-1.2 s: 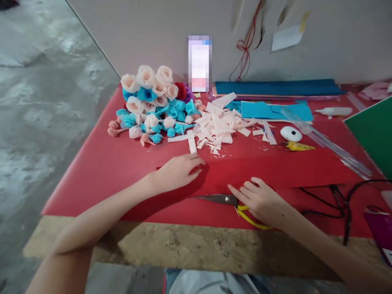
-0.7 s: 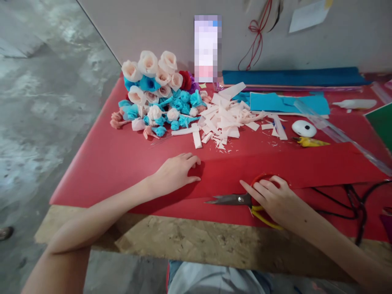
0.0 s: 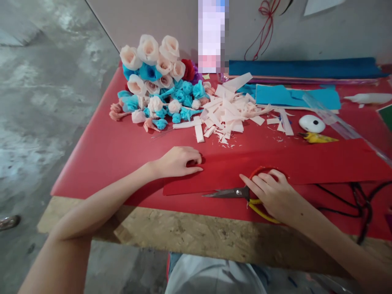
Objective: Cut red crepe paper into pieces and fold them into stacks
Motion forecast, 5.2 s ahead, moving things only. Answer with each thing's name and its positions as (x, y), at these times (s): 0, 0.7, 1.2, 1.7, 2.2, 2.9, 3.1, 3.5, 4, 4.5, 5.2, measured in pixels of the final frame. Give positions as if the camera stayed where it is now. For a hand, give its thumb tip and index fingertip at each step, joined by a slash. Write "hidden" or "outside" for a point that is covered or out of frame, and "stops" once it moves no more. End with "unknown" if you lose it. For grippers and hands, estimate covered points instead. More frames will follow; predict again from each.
scissors with red and yellow handles: (247, 194) (244, 194) (239, 194) (236, 195) (225, 193) (222, 194) (218, 194) (218, 196) (236, 196) (238, 195) (236, 193)
long stack of red crepe paper strips: (281, 164) (272, 165) (271, 165) (268, 166) (267, 168) (268, 168) (268, 168) (268, 168) (279, 169) (280, 170) (276, 171)
left hand: (202, 168)/(197, 166) (202, 168)/(199, 166) (202, 168)/(199, 166) (202, 168)/(200, 166) (202, 168)/(200, 166) (202, 168)/(200, 167) (203, 168)/(200, 167) (202, 168)/(200, 166) (205, 174)/(202, 172) stops
right hand: (259, 190)/(243, 177) (253, 186)/(243, 184) (250, 192)/(237, 183) (247, 190)/(235, 184) (235, 189)/(226, 182) (232, 194)/(224, 186) (226, 187)/(221, 184) (227, 190)/(220, 186) (245, 191)/(234, 185) (250, 192)/(236, 182) (247, 187)/(235, 183)

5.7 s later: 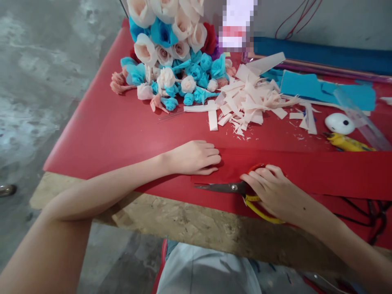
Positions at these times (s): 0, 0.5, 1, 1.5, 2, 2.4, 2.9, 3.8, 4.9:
scissors with red and yellow handles: (244, 189) (243, 190) (243, 189) (241, 189) (243, 193) (263, 208) (287, 211) (297, 173) (315, 179)
long stack of red crepe paper strips: (301, 172) (299, 173) (298, 174) (296, 174) (298, 175) (299, 172) (301, 172) (282, 181) (291, 168)
single red crepe paper piece: hidden hidden hidden hidden hidden hidden hidden (271, 218) (274, 183)
left hand: (218, 168)/(211, 165) (218, 168)/(211, 164) (218, 167)/(211, 164) (218, 168)/(212, 164) (218, 168)/(211, 165) (211, 166)/(214, 156) (203, 169)/(203, 170) (197, 247)/(202, 238) (201, 157)/(197, 156)
right hand: (255, 187)/(242, 177) (255, 184)/(245, 179) (253, 188)/(240, 178) (252, 184)/(243, 181) (257, 194)/(241, 179) (281, 210)/(262, 193) (297, 209)/(279, 193) (297, 177)/(291, 165) (293, 182)/(292, 167)

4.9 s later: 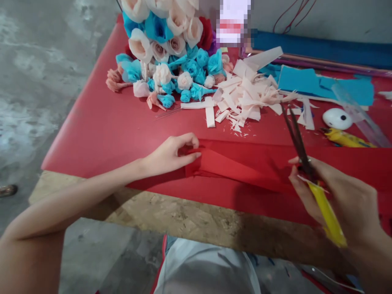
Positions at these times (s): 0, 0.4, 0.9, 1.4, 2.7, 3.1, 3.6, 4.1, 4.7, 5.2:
scissors with red and yellow handles: (311, 173) (268, 218) (251, 207) (254, 207) (239, 194) (236, 191) (237, 191) (242, 191) (275, 161) (245, 131)
single red crepe paper piece: (269, 178) (257, 181) (268, 166) hidden hidden hidden hidden hidden hidden hidden
left hand: (198, 154)/(194, 153) (196, 151)/(198, 146) (195, 155)/(207, 159) (196, 163)/(209, 162) (198, 162)/(208, 159) (199, 162)/(208, 159) (198, 161)/(208, 158) (198, 161)/(208, 158) (200, 162)/(207, 157) (199, 163)/(208, 152)
right hand: (289, 177)/(288, 163) (285, 216)/(266, 192) (261, 211)/(251, 192) (265, 213)/(254, 194) (248, 195)/(238, 181) (243, 190)/(236, 180) (245, 189)/(237, 180) (256, 191)/(243, 179) (276, 169)/(270, 150) (250, 137)/(245, 121)

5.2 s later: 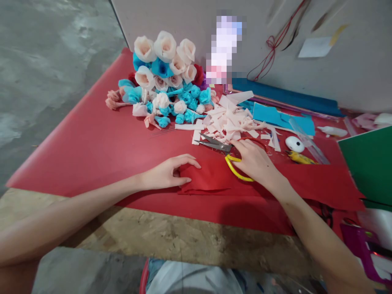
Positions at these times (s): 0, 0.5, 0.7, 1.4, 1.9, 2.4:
long stack of red crepe paper strips: (266, 184) (264, 184) (275, 183) (263, 184) stops
left hand: (191, 179)/(199, 169) (189, 188)/(202, 169) (189, 187)/(202, 170) (188, 188)/(202, 171) (187, 188)/(204, 171) (194, 178)/(199, 172)
right hand: (234, 156)/(229, 142) (229, 160)/(227, 146) (224, 179)/(220, 178) (190, 196)/(187, 198) (196, 196)/(194, 201) (208, 203)/(194, 207)

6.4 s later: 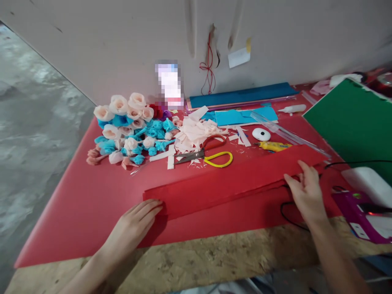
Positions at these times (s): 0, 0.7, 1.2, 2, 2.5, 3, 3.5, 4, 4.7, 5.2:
long stack of red crepe paper strips: (233, 181) (234, 171) (234, 171) (234, 171) (234, 171) (234, 171) (234, 171) (234, 171) (234, 171) (229, 178)
single red crepe paper piece: hidden (229, 199) (222, 199) (221, 201) (221, 201) (218, 202) (218, 202) (216, 202) (208, 209) (209, 216)
left hand: (153, 217)/(163, 210) (182, 233)/(187, 224) (173, 221)/(175, 218) (173, 208)/(182, 205) (163, 202)/(171, 202) (167, 223)/(179, 221) (168, 223)/(179, 220) (168, 223)/(180, 223) (171, 222)/(184, 222) (198, 218)/(208, 212)
right hand: (286, 174)/(298, 160) (219, 224)/(209, 217) (203, 238)/(194, 226) (202, 240)/(191, 228) (204, 238)/(188, 223) (202, 239)/(189, 226) (200, 241)/(187, 226) (196, 246)/(186, 223) (246, 204)/(248, 181) (230, 208)/(234, 184)

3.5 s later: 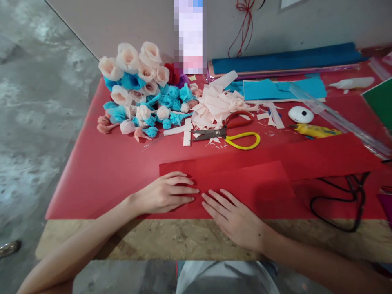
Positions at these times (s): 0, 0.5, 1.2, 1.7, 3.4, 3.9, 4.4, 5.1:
long stack of red crepe paper strips: (260, 155) (260, 155) (260, 155) (254, 163) (267, 155) stops
single red crepe paper piece: (239, 187) (237, 186) (227, 192) (229, 200) (215, 203) (214, 201) (220, 199) (260, 156)
left hand: (184, 200)/(195, 200) (184, 201)/(196, 202) (188, 200)/(201, 202) (219, 201)/(230, 196) (261, 183)/(270, 185) (261, 183)/(268, 187) (264, 175)/(275, 179) (235, 185)/(228, 191)
right hand: (215, 221)/(202, 205) (212, 225)/(202, 203) (269, 193)/(277, 169) (251, 194)/(258, 170) unknown

